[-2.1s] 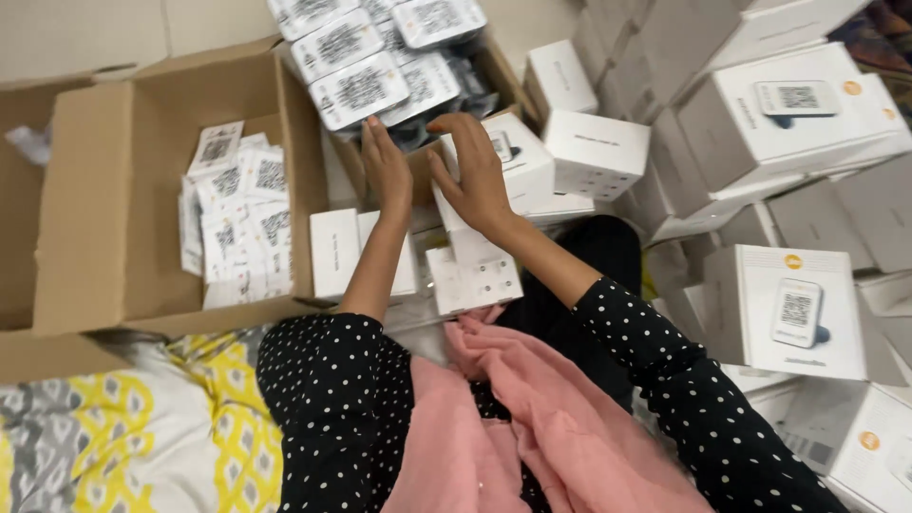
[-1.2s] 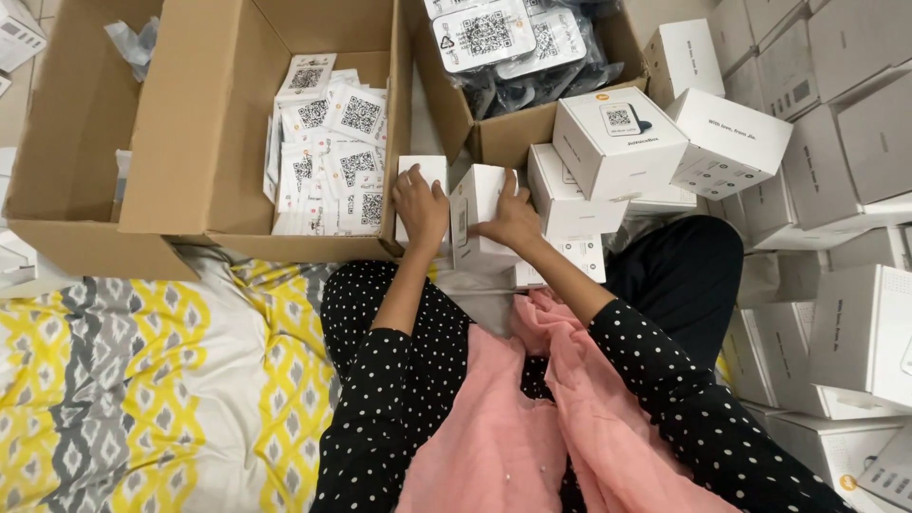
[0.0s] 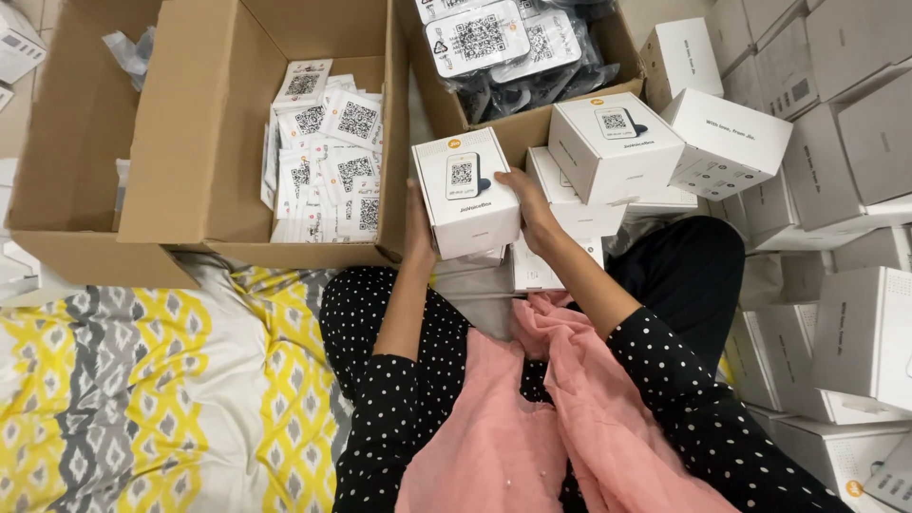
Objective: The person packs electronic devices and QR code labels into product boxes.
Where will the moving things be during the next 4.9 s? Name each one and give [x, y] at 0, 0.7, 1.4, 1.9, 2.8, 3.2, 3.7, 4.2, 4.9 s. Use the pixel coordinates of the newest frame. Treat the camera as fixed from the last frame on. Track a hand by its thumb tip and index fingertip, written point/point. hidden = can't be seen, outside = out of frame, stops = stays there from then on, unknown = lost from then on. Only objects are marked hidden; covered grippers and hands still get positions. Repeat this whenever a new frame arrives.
white JioVoiceBox product box: [465, 192] [461, 204] [463, 218] [467, 219] [462, 217] [452, 203] [451, 203] [445, 193] [445, 192]
left hand: [415, 183]/[433, 187] [422, 183]/[441, 184] [417, 191]/[428, 188] [419, 209]/[412, 183] [458, 234]/[417, 199] [457, 236]/[419, 203] [450, 241]/[418, 205] [435, 216]/[410, 162] [434, 199]/[423, 158]
right hand: [498, 176]/[501, 166] [480, 259]/[482, 249] [476, 174]/[488, 160] [461, 126]/[471, 113] [480, 227]/[444, 173] [477, 225]/[465, 176] [474, 211]/[465, 184] [457, 214]/[442, 175] [468, 207]/[446, 174]

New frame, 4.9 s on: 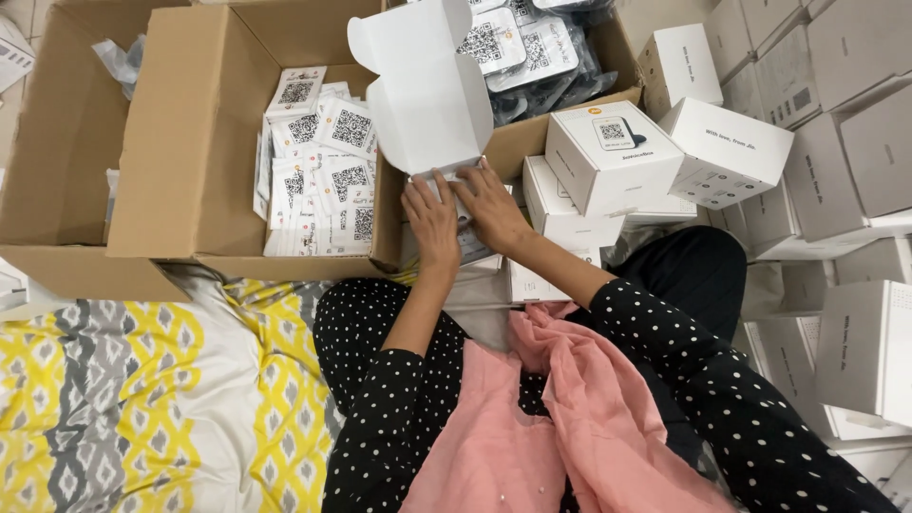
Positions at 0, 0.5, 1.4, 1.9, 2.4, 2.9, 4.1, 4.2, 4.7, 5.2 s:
white JioVoiceBox product box: [450, 202] [448, 207] [460, 204] [449, 194] [435, 190] [435, 199] [445, 212] [448, 214] stops
plastic-wrapped device with QR code face: [487, 43] [479, 43] [588, 18] [577, 230] [454, 195] [482, 189] [445, 211] [448, 213] [450, 208] [453, 208]
left hand: [439, 209]/[428, 168] [459, 231]/[433, 173] [471, 223]/[446, 169] [449, 216]/[450, 161] [439, 192]/[419, 142] [440, 229]/[402, 177] [466, 239]/[404, 199] [486, 260]/[403, 202] [483, 254]/[408, 201] [481, 244]/[407, 197]
right hand: [474, 217]/[451, 184] [497, 78]/[515, 36] [634, 7]/outside [574, 166]/[557, 155] [467, 153]/[464, 155] [488, 149]/[483, 161] [433, 165]/[448, 153] [435, 162]/[449, 154] [461, 180]/[451, 161] [435, 176]/[438, 161]

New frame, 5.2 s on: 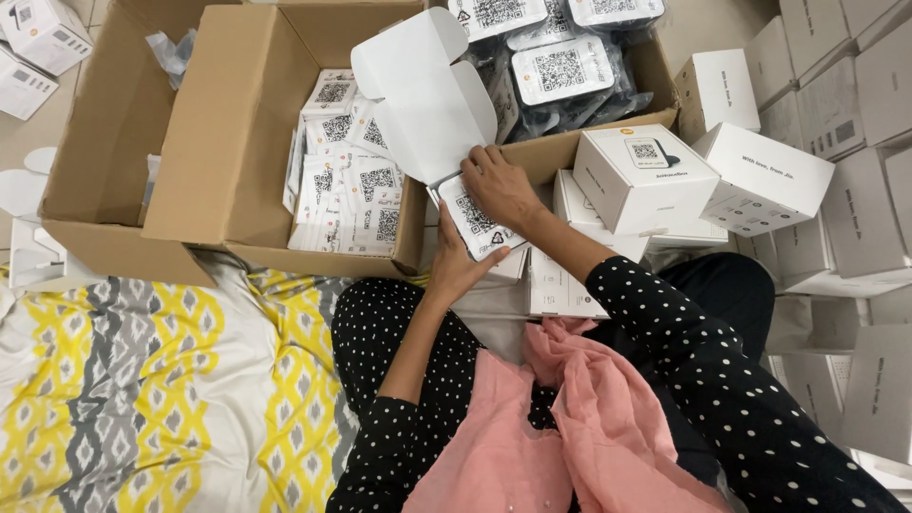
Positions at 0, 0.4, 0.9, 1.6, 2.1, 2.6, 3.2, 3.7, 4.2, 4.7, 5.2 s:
white JioVoiceBox product box: [477, 217] [478, 223] [521, 218] [536, 217] stops
plastic-wrapped device with QR code face: [479, 214] [480, 224] [514, 220] [536, 219] stops
QR code label card: hidden hidden hidden hidden hidden hidden [387, 175] [369, 148] [554, 158] [543, 156] [539, 164]
left hand: [503, 251]/[434, 200] [484, 241]/[432, 196] [501, 236]/[472, 181] [397, 219]/[371, 190] [401, 209]/[376, 184] [397, 214]/[375, 200] [394, 215]/[385, 215] [344, 166]/[345, 166] [507, 160]/[509, 164] stops
right hand: [463, 180]/[468, 166] [472, 190]/[474, 173] [501, 193]/[501, 176] [395, 206]/[400, 207] [393, 208]/[399, 203] [391, 210]/[397, 202] [403, 205]/[401, 200] [398, 202]/[409, 161] [587, 169]/[581, 158] [577, 166]/[573, 167] [580, 169]/[579, 169]

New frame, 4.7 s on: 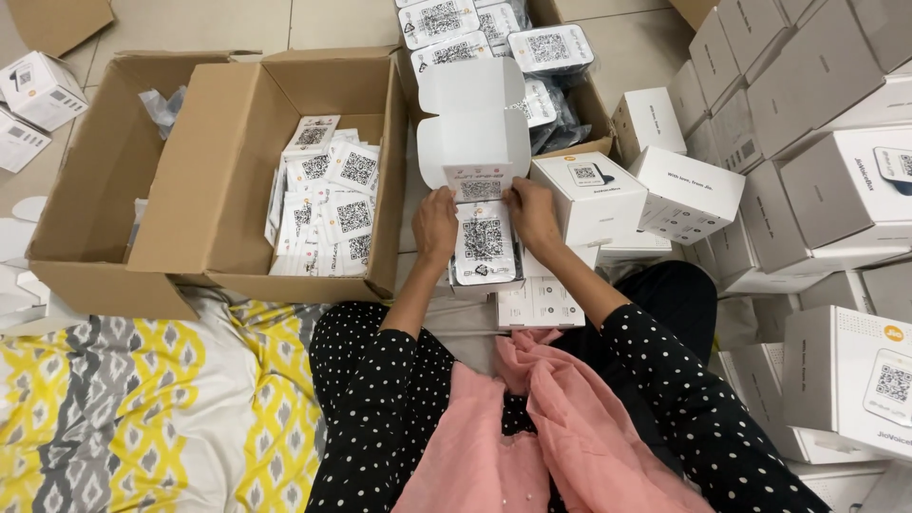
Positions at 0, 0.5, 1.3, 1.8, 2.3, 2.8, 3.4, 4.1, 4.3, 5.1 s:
left hand: [445, 198]/[450, 201] [450, 195]/[452, 199] [451, 196]/[447, 190] [405, 174]/[400, 172] [419, 173]/[448, 169] [439, 182]/[463, 176] [440, 191]/[463, 185] [441, 200]/[457, 186] [447, 209]/[455, 189] [455, 238]/[470, 208]
right hand: [510, 192]/[506, 192] [512, 193]/[512, 194] [506, 193]/[508, 185] [523, 150]/[543, 142] [534, 174]/[522, 176] [522, 187]/[504, 183] [521, 188]/[504, 181] [515, 182]/[495, 184] [496, 206]/[497, 203] [495, 243]/[480, 215]

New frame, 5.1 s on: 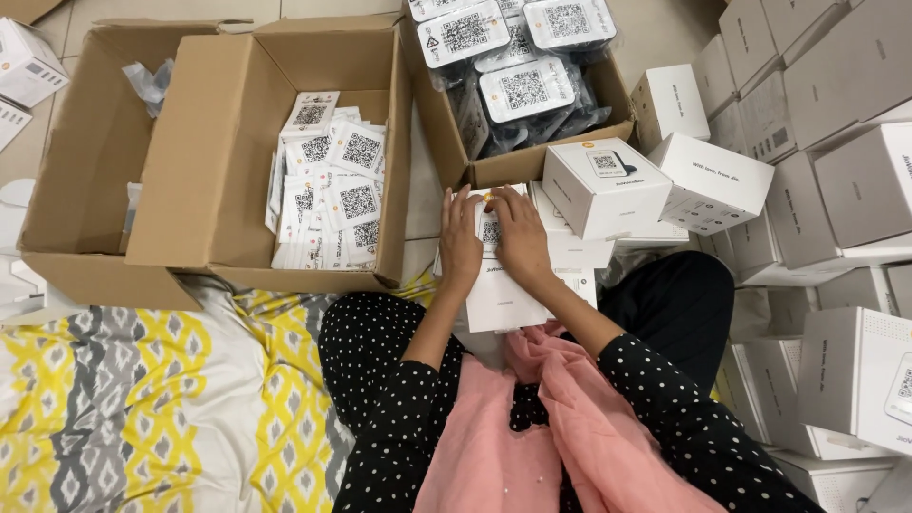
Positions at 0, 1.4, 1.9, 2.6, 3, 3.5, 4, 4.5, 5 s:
white JioVoiceBox product box: [496, 249] [496, 252] [481, 231] [478, 225] [476, 223] [474, 222] [474, 221] [475, 220] [480, 217]
left hand: [463, 230]/[478, 198] [468, 264]/[455, 245] [434, 213]/[438, 199] [434, 209]/[442, 193] [432, 207]/[440, 191] [429, 202]/[437, 188] [428, 184]/[441, 185] [429, 188]/[440, 184] [434, 193]/[440, 180]
right hand: [506, 237]/[490, 208] [538, 272]/[540, 258] [525, 201]/[510, 195] [518, 191]/[504, 184] [515, 189]/[503, 184] [512, 185]/[499, 181] [508, 176]/[510, 191] [511, 187]/[510, 185] [519, 184]/[513, 177]

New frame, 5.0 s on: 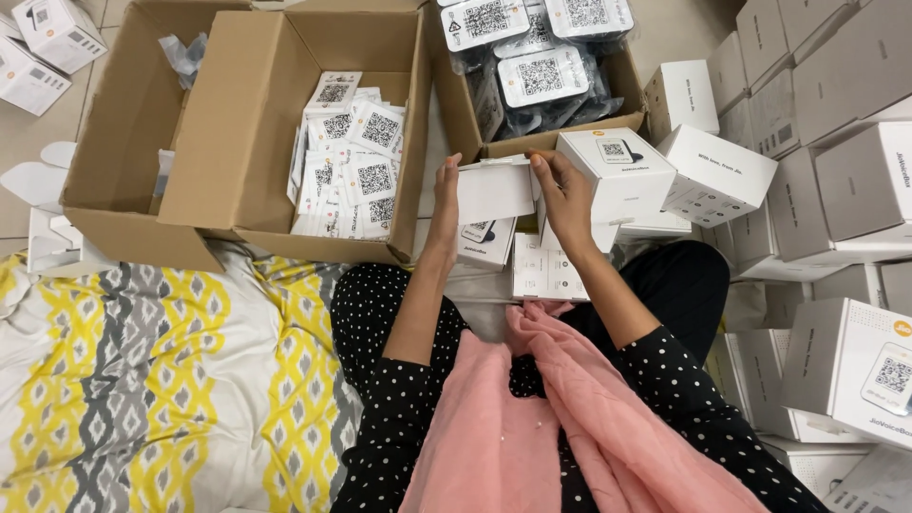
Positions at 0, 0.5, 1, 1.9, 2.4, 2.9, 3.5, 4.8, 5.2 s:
white JioVoiceBox product box: [494, 191] [501, 188] [498, 186] [487, 179] [484, 173] [480, 165] [484, 175] [668, 151] outside
left hand: [450, 165]/[457, 156] [447, 163]/[464, 146] [448, 156]/[472, 142] [458, 185]/[461, 156] [471, 163]/[460, 142] [464, 154]/[459, 142] [463, 168]/[461, 148] [566, 137]/[573, 134] [829, 88]/[830, 60]
right hand: [534, 159]/[528, 154] [543, 152]/[533, 155] [539, 150]/[532, 154] [519, 189]/[507, 169] [480, 159]/[480, 138] [481, 152]/[483, 135] [484, 164]/[487, 143] [753, 161]/[779, 127] outside

